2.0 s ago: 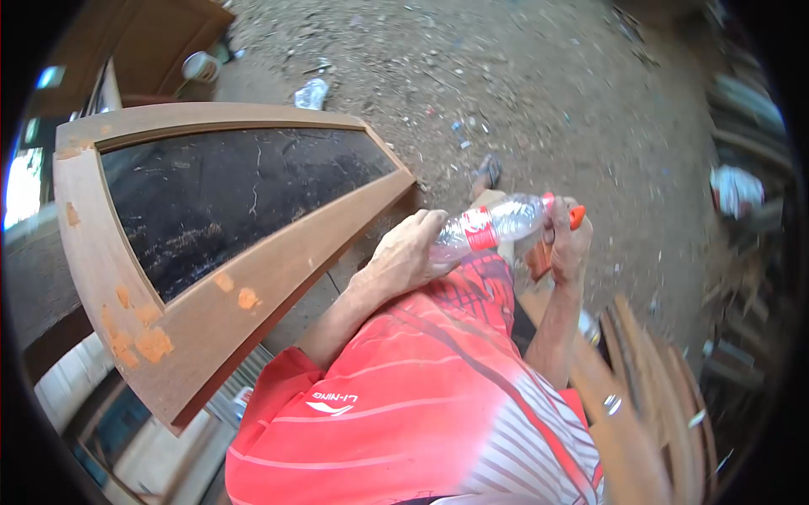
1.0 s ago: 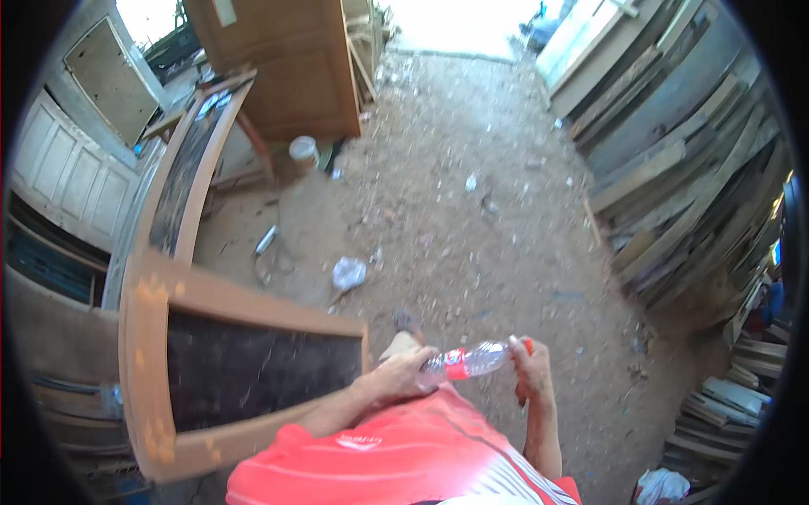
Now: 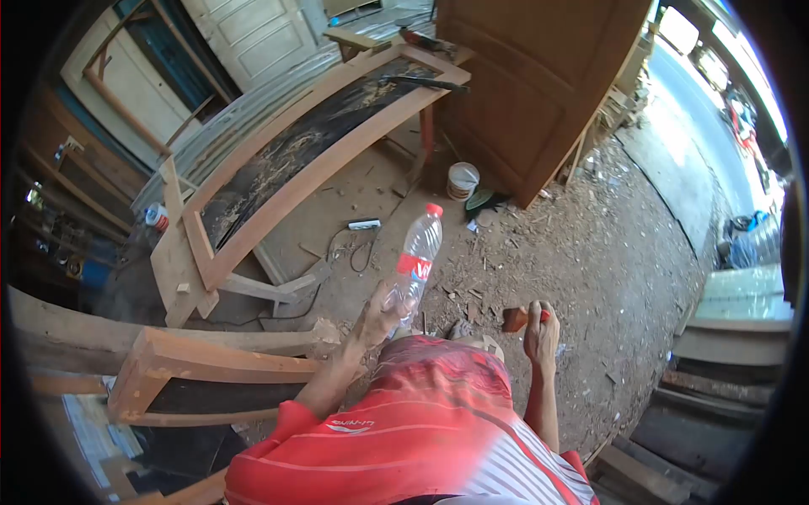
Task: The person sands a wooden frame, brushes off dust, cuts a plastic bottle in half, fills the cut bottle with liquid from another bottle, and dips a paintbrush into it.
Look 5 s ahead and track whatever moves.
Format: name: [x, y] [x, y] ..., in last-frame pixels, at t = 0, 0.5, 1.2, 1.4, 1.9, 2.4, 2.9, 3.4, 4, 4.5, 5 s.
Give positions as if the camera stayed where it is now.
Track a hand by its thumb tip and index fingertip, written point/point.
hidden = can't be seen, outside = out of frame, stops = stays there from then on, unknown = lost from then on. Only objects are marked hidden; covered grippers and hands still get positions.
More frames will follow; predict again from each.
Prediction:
clear plastic bottle with red label and cap: [416, 263] [345, 155] [331, 101] [354, 73] [384, 52] [374, 68] [393, 73] [401, 82] [391, 84] [386, 87] [386, 91]
paintbrush with orange-tipped wooden handle: [522, 319] [446, 140] [377, 96] stops
metal scraper blade with wooden handle: hidden hidden hidden hidden [453, 58] [459, 35] [403, 94] [403, 100] [398, 105] stops
left hand: [410, 304]/[405, 279] [358, 182]/[362, 181] [355, 107]/[346, 113] [374, 78]/[362, 84] [392, 60]/[389, 67] [376, 77]/[379, 84] [388, 87]/[389, 88] [391, 95]/[395, 98] [384, 99]/[387, 100] [377, 98]/[380, 100] [378, 104]/[383, 104]
right hand: [536, 303]/[532, 307] [448, 142]/[447, 133] [433, 49]/[431, 46] [450, 53]/[450, 52] [454, 58]/[454, 54] [455, 41]/[453, 41] [408, 99]/[402, 91] [409, 107]/[401, 94] [406, 113]/[397, 99] stops

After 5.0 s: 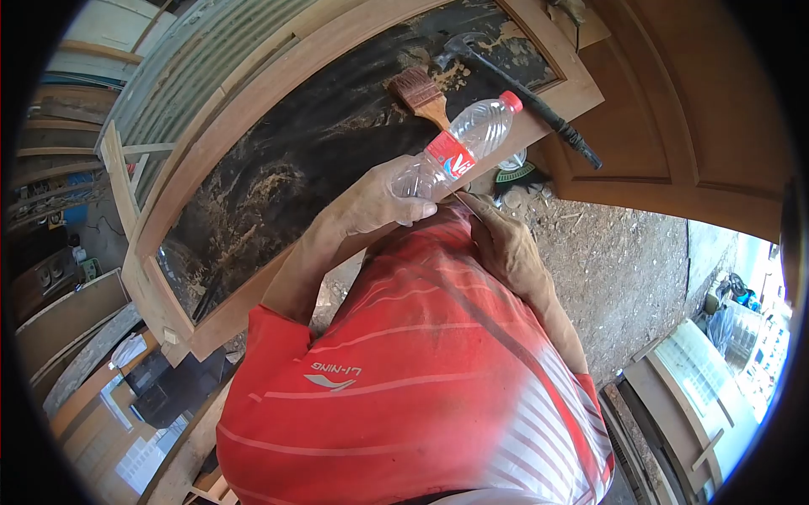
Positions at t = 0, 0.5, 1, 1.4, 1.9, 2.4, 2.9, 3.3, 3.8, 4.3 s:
clear plastic bottle with red label and cap: [455, 151] [459, 157] [469, 167] [464, 176] [461, 179] [460, 179] [465, 184] [447, 175] [456, 181] [470, 190]
metal scraper blade with wooden handle: [466, 206] [467, 208] [485, 207] [478, 214] [473, 218] [470, 219] [465, 219] [465, 218] [466, 221] [466, 230]
left hand: [431, 210]/[440, 177] [433, 220]/[450, 182] [456, 220]/[461, 206] [446, 222]/[454, 204] [443, 234]/[450, 207] [440, 238]/[449, 209] [442, 245]/[450, 218] [438, 231]/[442, 209] [439, 240]/[440, 210] [444, 247]/[444, 214]
right hand: [478, 229]/[466, 194] [478, 231]/[466, 198] [487, 233]/[481, 204] [488, 247]/[480, 211] [480, 251]/[471, 213] [472, 249]/[465, 211] [465, 244]/[461, 211] [473, 247]/[463, 213] [473, 250]/[463, 217] [466, 248]/[461, 224]

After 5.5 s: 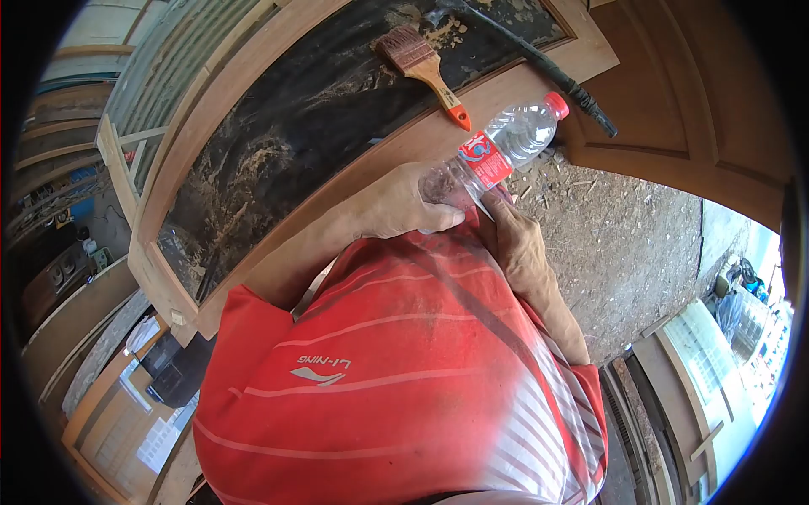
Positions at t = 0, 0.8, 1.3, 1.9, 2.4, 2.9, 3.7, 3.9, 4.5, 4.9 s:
clear plastic bottle with red label and cap: [490, 154] [484, 151] [490, 150] [484, 154] [480, 159] [473, 159] [481, 163] [487, 159] stops
left hand: [455, 223]/[467, 193] [450, 212]/[445, 166] [446, 211]/[446, 158] [448, 216]/[439, 167] [442, 221]/[441, 171] [445, 225]/[456, 194] [444, 217]/[436, 168] [446, 214]/[446, 169] stops

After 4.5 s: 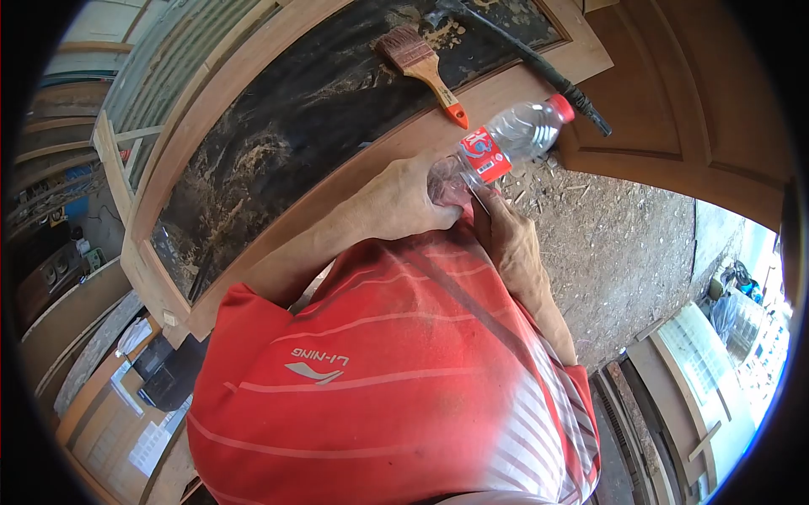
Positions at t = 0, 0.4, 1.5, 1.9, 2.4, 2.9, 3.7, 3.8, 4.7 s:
clear plastic bottle with red label and cap: [493, 151] [491, 150] outside outside outside outside outside stops
clear plastic bottle-bottom cup: hidden hidden [437, 181] [372, 137] [339, 91] [343, 99] [340, 97] [337, 99] hidden
paintbrush with orange-tipped wooden handle: [421, 69] [421, 69] [421, 69] [421, 69] [421, 69] [421, 69] [421, 69] [421, 69] [371, 100]
metal scraper blade with wooden handle: [477, 198] [477, 198] [450, 167] [547, 81] [463, 32] [469, 35] [469, 35] [469, 35] hidden
left hand: [454, 213]/[449, 168] [453, 208]/[447, 163] [439, 196]/[432, 167] [398, 159]/[375, 111] [369, 107]/[328, 66] [378, 119]/[317, 72] [375, 104]/[291, 90] [373, 104]/[303, 86] [449, 362]/[446, 371]
right hand: [475, 219]/[472, 188] [477, 220]/[477, 185] [460, 189]/[458, 170] [525, 93]/[532, 74] [456, 28]/[473, 0] outside [478, 60]/[461, 26] [473, 67]/[451, 37] [389, 152]/[367, 131]

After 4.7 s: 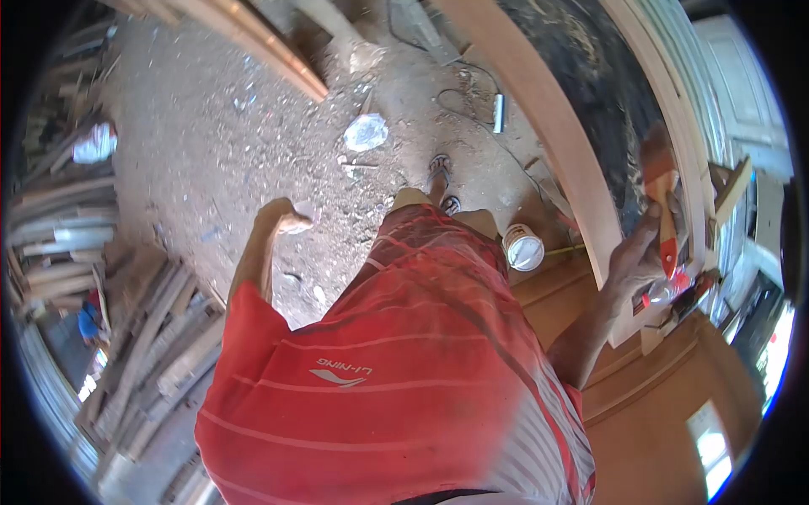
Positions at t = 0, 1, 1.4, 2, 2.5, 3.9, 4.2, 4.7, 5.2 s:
clear plastic bottle-bottom cup: hidden [151, 219] [109, 165] [89, 93] outside hidden hidden hidden hidden
paintbrush with orange-tipped wooden handle: [661, 189] [164, 224] [134, 155] [103, 64] outside hidden hidden hidden hidden
left hand: [311, 225]/[292, 222] [148, 222]/[161, 211] [102, 175]/[117, 161] [85, 95]/[93, 89] outside unknown
right hand: [652, 206]/[664, 194] [150, 234]/[148, 225] [123, 154]/[123, 152] [94, 69]/[92, 65] outside unknown

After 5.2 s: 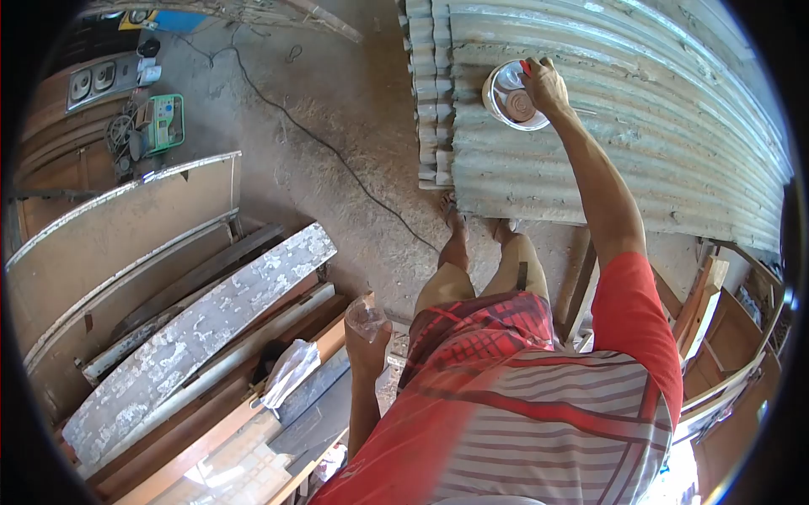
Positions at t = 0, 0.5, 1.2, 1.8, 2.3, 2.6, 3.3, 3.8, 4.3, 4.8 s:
clear plastic bottle-bottom cup: [365, 318] [428, 197] [583, 375] [613, 389] [619, 323] [619, 358] [640, 359] [643, 364] [632, 384] [633, 400]
paintbrush with orange-tipped wooden handle: [527, 69] [575, 323] [582, 428] [581, 451] stops
clear plastic bottle with blue neck: [512, 77] [575, 306] [560, 383] [594, 403] [597, 397] [594, 413] [605, 391] [605, 446] [593, 453] [596, 434]
blue bottle cap: hidden hidden [504, 279] [576, 331] [571, 319] hidden hidden hidden hidden hidden
left hand: [390, 325]/[365, 306] [422, 225]/[459, 180] [570, 387]/[590, 369] [605, 406]/[613, 381] [617, 333]/[614, 329] [611, 373]/[606, 359] [637, 361]/[625, 367] [627, 381]/[638, 359] [617, 398]/[644, 377] [616, 405]/[653, 392]
right hand: [522, 75]/[526, 62] [579, 349]/[605, 331] [608, 453]/[613, 447] [591, 481]/[610, 473] [584, 482]/[596, 480] [566, 496]/[577, 498] [578, 434]/[630, 421] [587, 465]/[615, 451] [575, 472]/[604, 457] [576, 453]/[605, 447]

